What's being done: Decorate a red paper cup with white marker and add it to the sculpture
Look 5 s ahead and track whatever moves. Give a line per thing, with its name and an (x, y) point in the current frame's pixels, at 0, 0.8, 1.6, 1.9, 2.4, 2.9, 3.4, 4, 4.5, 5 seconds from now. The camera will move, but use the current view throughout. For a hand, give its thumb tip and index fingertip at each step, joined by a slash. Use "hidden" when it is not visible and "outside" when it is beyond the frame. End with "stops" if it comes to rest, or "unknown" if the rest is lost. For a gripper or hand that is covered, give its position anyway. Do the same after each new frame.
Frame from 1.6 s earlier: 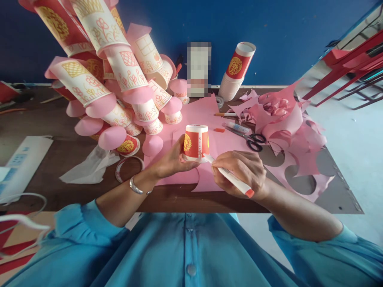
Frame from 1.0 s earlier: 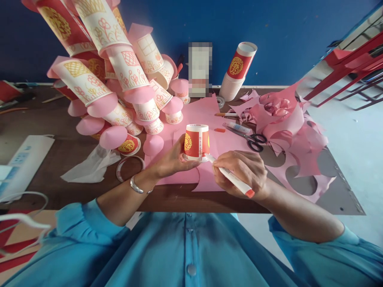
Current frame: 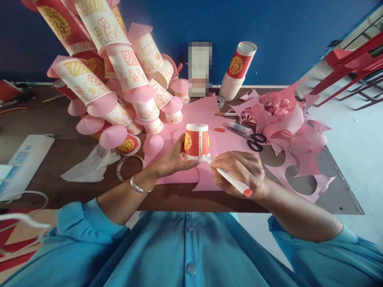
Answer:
red paper cup with gold emblem: (197, 142) (195, 140) (201, 149) (198, 148) (196, 141) (192, 139) (192, 137) (194, 139) stops
white marker with red end: (229, 178) (240, 153) (219, 143) (216, 144) (219, 144) (214, 146) (234, 174) (227, 179) (227, 181) (230, 181)
left hand: (205, 161)/(201, 138) (198, 159)/(202, 138) (207, 176)/(209, 138) (212, 171)/(207, 143) (206, 163)/(197, 129) (204, 157)/(195, 132) (203, 160)/(192, 131) (204, 165)/(195, 130) (205, 165)/(193, 130) (206, 168)/(195, 131)
right hand: (214, 165)/(211, 169) (225, 151)/(219, 146) (214, 152)/(207, 138) (211, 153)/(206, 137) (213, 150)/(209, 137) (211, 154)/(206, 142) (219, 166)/(214, 162) (214, 170)/(211, 172) (215, 172)/(211, 177) (216, 170)/(215, 176)

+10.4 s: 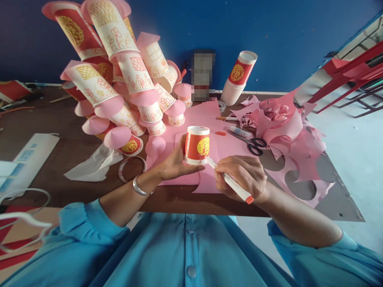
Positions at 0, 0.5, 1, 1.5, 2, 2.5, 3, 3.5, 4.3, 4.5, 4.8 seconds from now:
red paper cup with gold emblem: (197, 145) (197, 144) (197, 145) (195, 142) (195, 141) (194, 142) (193, 139) (194, 140) (196, 142) stops
white marker with red end: (229, 180) (228, 182) (226, 183) (237, 165) (223, 148) (222, 157) (221, 154) (227, 185) (223, 183) (224, 183) (226, 184)
left hand: (207, 168)/(198, 138) (207, 167)/(197, 137) (208, 166)/(197, 136) (204, 165)/(197, 135) (199, 167)/(202, 138) (205, 166)/(204, 148) (205, 161)/(199, 137) (204, 163)/(194, 132) (205, 165)/(196, 135) stops
right hand: (219, 167)/(216, 175) (218, 168)/(215, 175) (216, 170)/(213, 178) (226, 162)/(219, 159) (205, 160)/(207, 145) (213, 154)/(211, 157) (212, 155)/(210, 152) (215, 176)/(213, 177) (213, 172)/(210, 176) (214, 171)/(212, 180) (216, 172)/(214, 180)

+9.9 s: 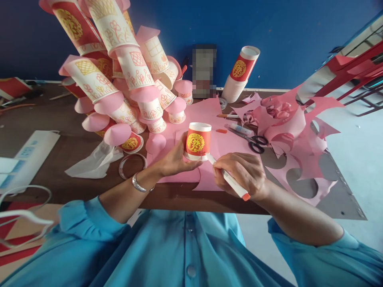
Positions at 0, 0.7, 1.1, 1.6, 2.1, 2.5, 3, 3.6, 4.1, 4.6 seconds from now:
white marker with red end: (228, 177) (226, 179) (224, 180) (243, 161) (231, 143) (228, 140) (231, 136) (225, 139) (233, 175) (231, 175)
left hand: (207, 163)/(198, 136) (206, 163)/(197, 135) (206, 163)/(198, 136) (202, 161)/(199, 136) (194, 158)/(198, 123) (197, 161)/(201, 124) (194, 150)/(203, 127) (200, 158)/(205, 133) (200, 155)/(203, 131) (200, 157)/(201, 133)
right hand: (217, 164)/(214, 171) (216, 166)/(213, 173) (215, 166)/(212, 175) (227, 166)/(220, 158) (209, 154)/(218, 139) (205, 154)/(216, 137) (211, 154)/(220, 131) (204, 157)/(212, 134) (219, 167)/(212, 163) (214, 168)/(211, 166)

